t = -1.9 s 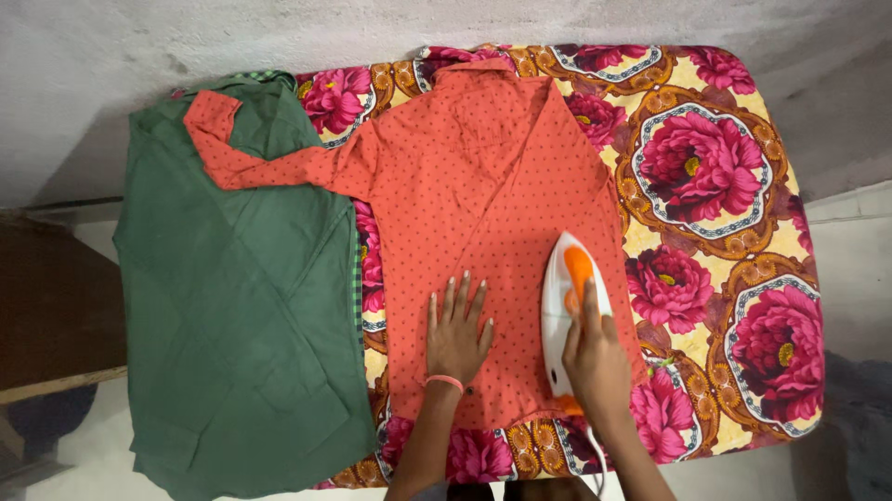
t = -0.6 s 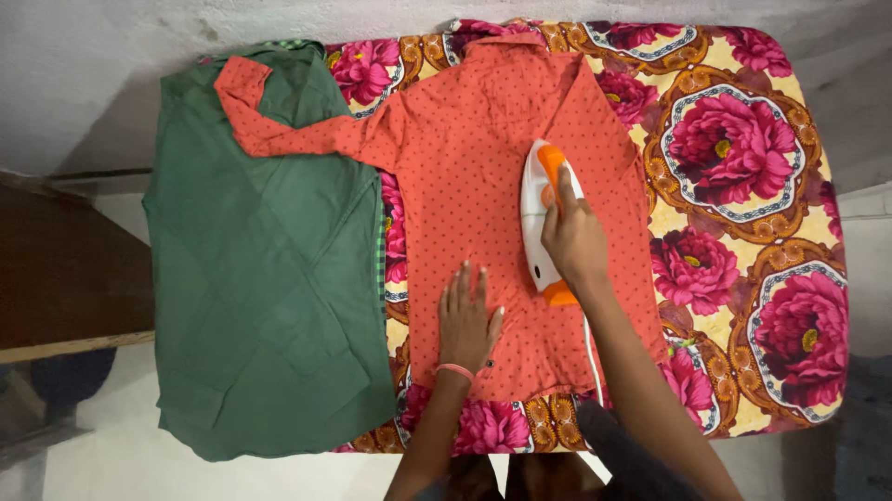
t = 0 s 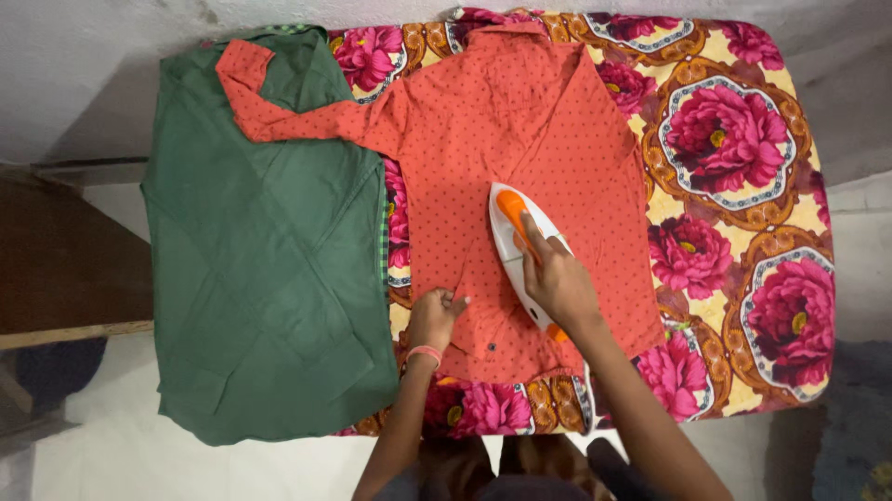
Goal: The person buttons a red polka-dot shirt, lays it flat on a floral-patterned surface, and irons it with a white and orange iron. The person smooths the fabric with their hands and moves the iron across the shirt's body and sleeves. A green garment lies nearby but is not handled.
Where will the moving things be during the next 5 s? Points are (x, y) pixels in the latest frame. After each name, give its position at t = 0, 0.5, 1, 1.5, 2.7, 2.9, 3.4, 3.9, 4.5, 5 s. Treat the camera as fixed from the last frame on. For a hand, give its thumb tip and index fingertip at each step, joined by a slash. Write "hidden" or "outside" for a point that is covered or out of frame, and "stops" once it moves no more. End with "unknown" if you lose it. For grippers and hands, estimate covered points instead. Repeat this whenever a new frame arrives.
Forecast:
white and orange iron: (531, 260) (522, 291) (526, 328) (545, 356) (530, 368) (532, 322) (525, 301) (547, 255) (572, 190) (566, 257)
left hand: (471, 297)/(453, 300) (465, 300)/(450, 318) (453, 312)/(446, 309) (451, 312)/(443, 307) (454, 313)/(444, 307) (476, 313)/(445, 280) (497, 327)/(484, 280) stops
right hand: (528, 256)/(529, 212) (524, 284)/(523, 240) (521, 321)/(511, 278) (526, 354)/(511, 310) (526, 351)/(514, 307) (522, 311)/(519, 266) (520, 285)/(520, 241) (540, 231)/(556, 193) (565, 172)/(587, 134) (553, 238)/(572, 201)

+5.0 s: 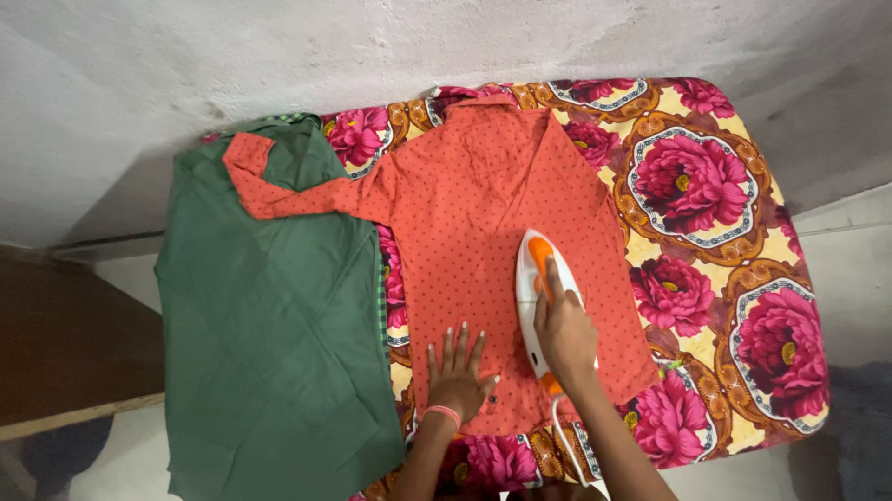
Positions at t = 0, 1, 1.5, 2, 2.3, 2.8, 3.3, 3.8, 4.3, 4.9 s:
white and orange iron: (551, 309) (597, 332) (713, 271) (685, 275) stops
left hand: (496, 377)/(481, 332) (496, 376)/(479, 332) (406, 305)/(391, 278) (313, 239)/(288, 205) (302, 221)/(294, 205) (405, 217)/(410, 227) (459, 256)/(465, 251) (401, 219)/(411, 216) (405, 222)/(396, 235) (416, 223)/(403, 222)
right hand: (541, 287)/(555, 253) (601, 304)/(621, 270) (655, 282)/(665, 254) (598, 299)/(617, 270) (517, 316)/(522, 294) (449, 323)/(468, 282) (538, 278)/(547, 288) (588, 318)/(556, 299) (619, 363)/(583, 334) (549, 336)/(551, 306)

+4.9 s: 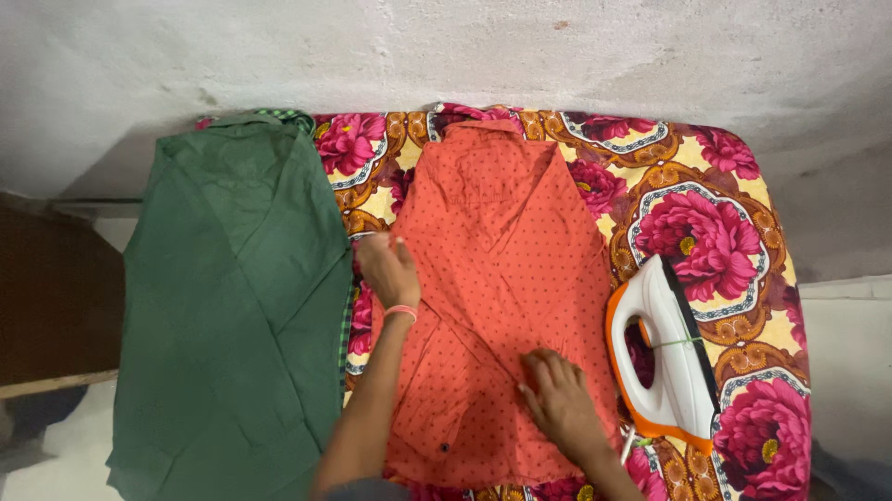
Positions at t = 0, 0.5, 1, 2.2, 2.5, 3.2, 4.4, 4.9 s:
white and orange iron: (661, 352) (661, 352) (661, 352) (661, 352) (661, 352) (665, 354) (538, 406) (542, 397)
left hand: (402, 242)/(390, 238) (449, 218)/(436, 181) (444, 274)/(428, 235) (439, 205)/(425, 173) (389, 253)/(380, 233) (506, 392)/(487, 354) (473, 357)/(454, 346) (464, 347)/(458, 352)
right hand: (519, 388)/(528, 355) (521, 384)/(534, 342) (522, 392)/(534, 350) (464, 312)/(472, 273) (472, 322)/(482, 281) (611, 354)/(630, 337) (526, 381)/(524, 339) (533, 374)/(535, 332)

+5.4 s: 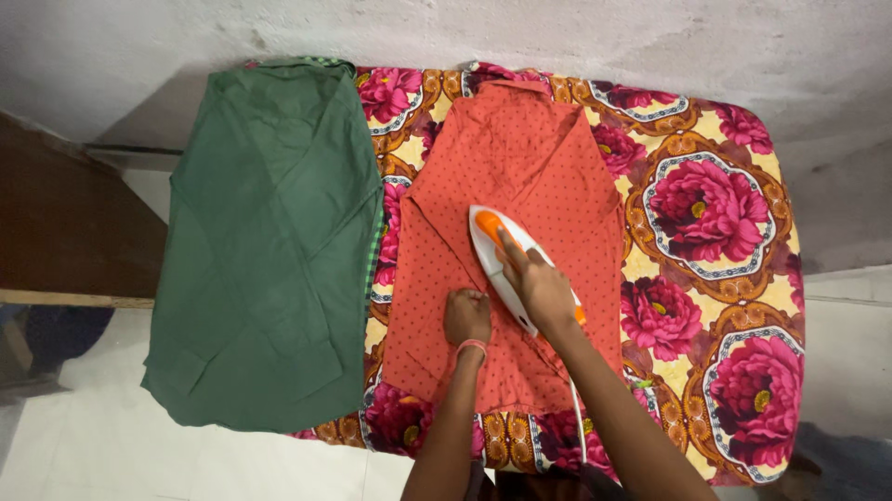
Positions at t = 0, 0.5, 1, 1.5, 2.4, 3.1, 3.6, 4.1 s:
white and orange iron: (519, 269) (534, 281) (545, 316) (491, 222) (507, 245) (508, 256) (503, 248) (510, 254)
left hand: (486, 296)/(481, 302) (486, 297)/(481, 301) (484, 298)/(479, 304) (489, 285)/(442, 230) (474, 262)/(426, 203) stops
right hand: (502, 267)/(503, 230) (516, 275)/(520, 238) (538, 312)/(544, 272) (476, 219)/(475, 184) (497, 251)/(500, 210) (499, 263)/(500, 225) (494, 254)/(496, 217) (500, 263)/(504, 224)

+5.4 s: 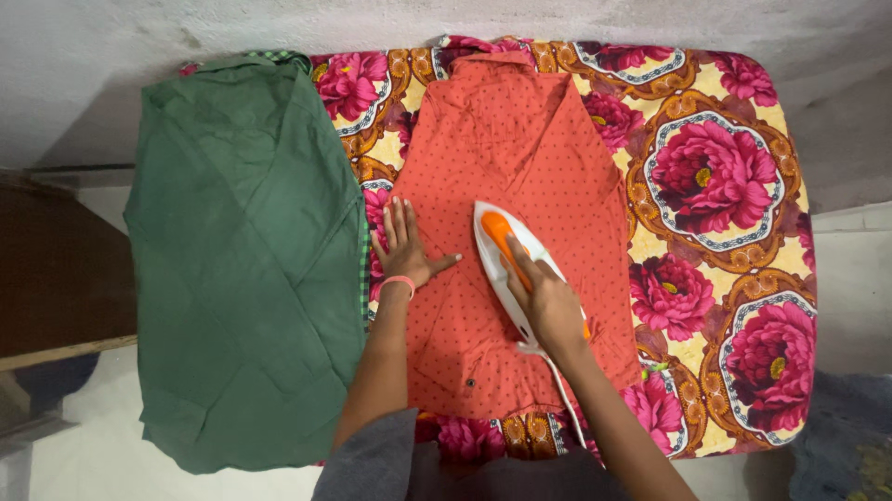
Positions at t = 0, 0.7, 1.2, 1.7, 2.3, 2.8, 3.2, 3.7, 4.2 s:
white and orange iron: (524, 276) (536, 276) (567, 319) (596, 301) (614, 319) (535, 186) (530, 179) (535, 168) (543, 150)
left hand: (462, 262)/(403, 201) (461, 260)/(400, 201) (460, 262)/(402, 202) (507, 311)/(488, 268) (508, 308)/(490, 266) (502, 240)/(483, 202) stops
right hand: (510, 279)/(514, 238) (527, 284)/(531, 243) (560, 328)/(567, 287) (593, 301)/(609, 264) (608, 302)/(630, 265) (518, 174)/(528, 137) (516, 165)/(530, 126) (524, 150)/(540, 115) (532, 129)/(549, 95)

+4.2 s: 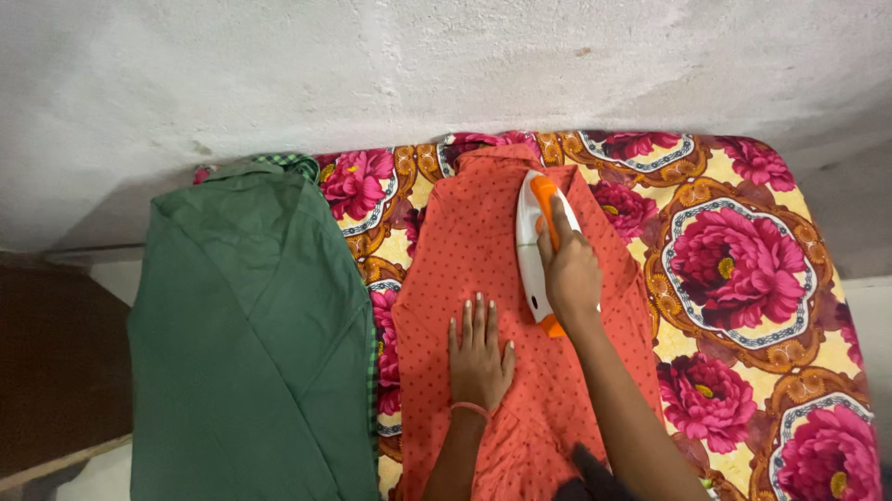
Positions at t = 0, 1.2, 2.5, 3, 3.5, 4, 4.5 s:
white and orange iron: (553, 252) (568, 250) (515, 244) (531, 274) (544, 307) (521, 277) (490, 268)
left hand: (511, 339)/(489, 300) (509, 340)/(489, 303) (514, 338)/(480, 303) (514, 338)/(478, 303) (513, 341)/(478, 303) (513, 344)/(474, 305) (485, 327)/(455, 296)
right hand: (540, 231)/(557, 196) (557, 227)/(575, 195) (489, 235)/(491, 199) (507, 263)/(513, 224) (528, 295)/(538, 253) (508, 276)/(510, 233) (475, 271)/(475, 230)

